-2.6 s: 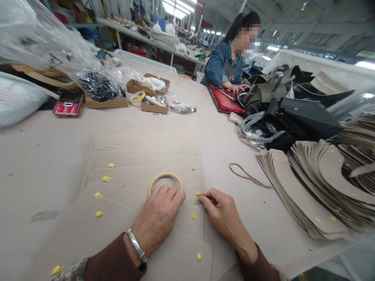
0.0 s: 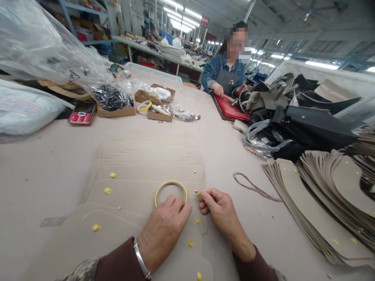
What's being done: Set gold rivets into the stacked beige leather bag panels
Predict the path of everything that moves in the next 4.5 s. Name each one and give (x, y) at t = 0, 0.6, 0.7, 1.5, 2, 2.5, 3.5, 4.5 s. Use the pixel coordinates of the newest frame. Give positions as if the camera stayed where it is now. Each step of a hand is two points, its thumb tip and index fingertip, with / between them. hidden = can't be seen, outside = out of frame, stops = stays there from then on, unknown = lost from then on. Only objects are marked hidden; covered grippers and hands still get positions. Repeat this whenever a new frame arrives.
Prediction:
yellow tape roll: (171, 197) (172, 198) (172, 198) (167, 204) (170, 197) (175, 204) (170, 193) (168, 194)
left hand: (185, 214)/(185, 220) (185, 215)/(185, 218) (184, 214)/(185, 217) (177, 216)/(181, 222) (184, 209)/(193, 198) (186, 217)/(194, 206) (179, 206)/(182, 211) (181, 205)/(182, 211)
right hand: (201, 192)/(200, 200) (198, 192)/(197, 198) (197, 191)/(197, 191) (197, 191)/(195, 195) (198, 206)/(195, 205) (198, 216)/(191, 221) (201, 203)/(202, 207) (199, 205)/(197, 210)

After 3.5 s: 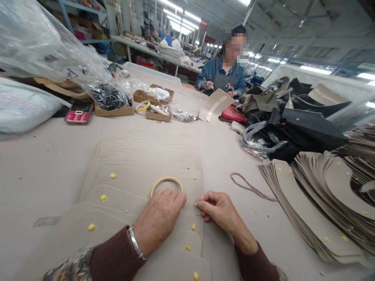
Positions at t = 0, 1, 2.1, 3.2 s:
left hand: (176, 205)/(179, 211) (178, 205)/(179, 210) (186, 207)/(189, 206) (178, 205)/(181, 209)
right hand: (198, 202)/(199, 207) (197, 205)/(194, 210) (198, 207)/(190, 212) (194, 187)/(195, 193)

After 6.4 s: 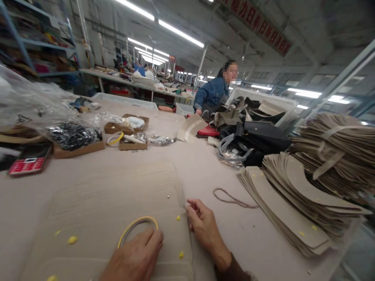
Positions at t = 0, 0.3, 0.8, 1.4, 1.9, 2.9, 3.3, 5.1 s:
yellow tape roll: (138, 237) (142, 232) (144, 233) (146, 234) (142, 239) (141, 230) (141, 230) hidden
left hand: (157, 246)/(160, 254) (155, 242)/(159, 249) (160, 242)/(165, 216) (162, 244)/(167, 236) (156, 246)/(159, 258) (154, 242)/(157, 247) (154, 240)/(157, 245) unknown
right hand: (187, 206)/(184, 203) (183, 216)/(180, 215) (174, 231)/(168, 224) (172, 238)/(167, 247) (167, 239)/(168, 246) (173, 225)/(174, 228) (176, 227)/(177, 235) unknown

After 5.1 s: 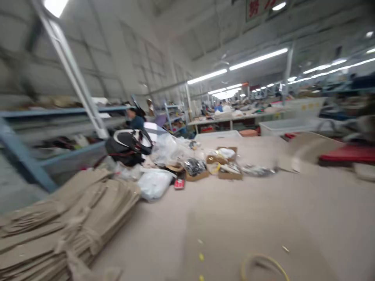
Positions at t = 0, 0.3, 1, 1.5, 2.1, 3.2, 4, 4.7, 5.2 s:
yellow tape roll: hidden outside (260, 270) (258, 272) (269, 267) (269, 275) (250, 256) (259, 264) (262, 271)

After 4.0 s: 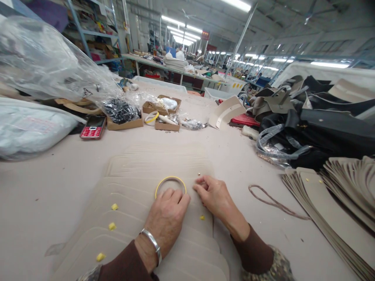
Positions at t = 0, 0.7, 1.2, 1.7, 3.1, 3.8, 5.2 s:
yellow tape roll: (171, 192) (176, 197) (177, 203) (174, 202) (171, 199) (168, 198) (180, 183)
left hand: (182, 204)/(185, 208) (189, 211)/(193, 211) (191, 213)/(194, 193) (189, 212)/(190, 216) (184, 213)/(184, 219) (181, 208)/(188, 207) (194, 193)/(196, 195)
right hand: (198, 186)/(196, 184) (197, 188)/(195, 190) (199, 210)/(191, 208) (201, 211)/(196, 215) (204, 219)/(203, 224) (207, 225)/(203, 231) (207, 183)/(205, 186)

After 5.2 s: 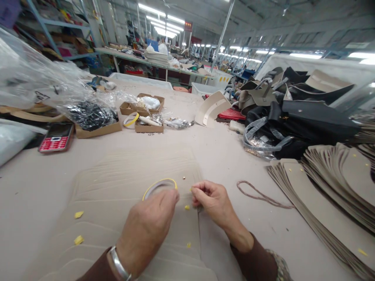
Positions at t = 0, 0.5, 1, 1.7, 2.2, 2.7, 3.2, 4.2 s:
yellow tape roll: (160, 195) (156, 199) (157, 198) (157, 199) (156, 199) (158, 201) (165, 203) (156, 197)
left hand: (176, 204)/(178, 205) (174, 206)/(177, 207) (174, 205)/(175, 211) (174, 205)/(175, 211) (174, 206)/(175, 211) (175, 208)/(179, 209) (180, 215)/(186, 193) (170, 210)/(174, 214)
right hand: (192, 189)/(190, 191) (193, 196)/(193, 199) (194, 205)/(191, 211) (193, 205)/(191, 209) (196, 210)/(194, 214) (193, 215)/(193, 222) (189, 211)/(183, 208) (188, 192)/(188, 195)

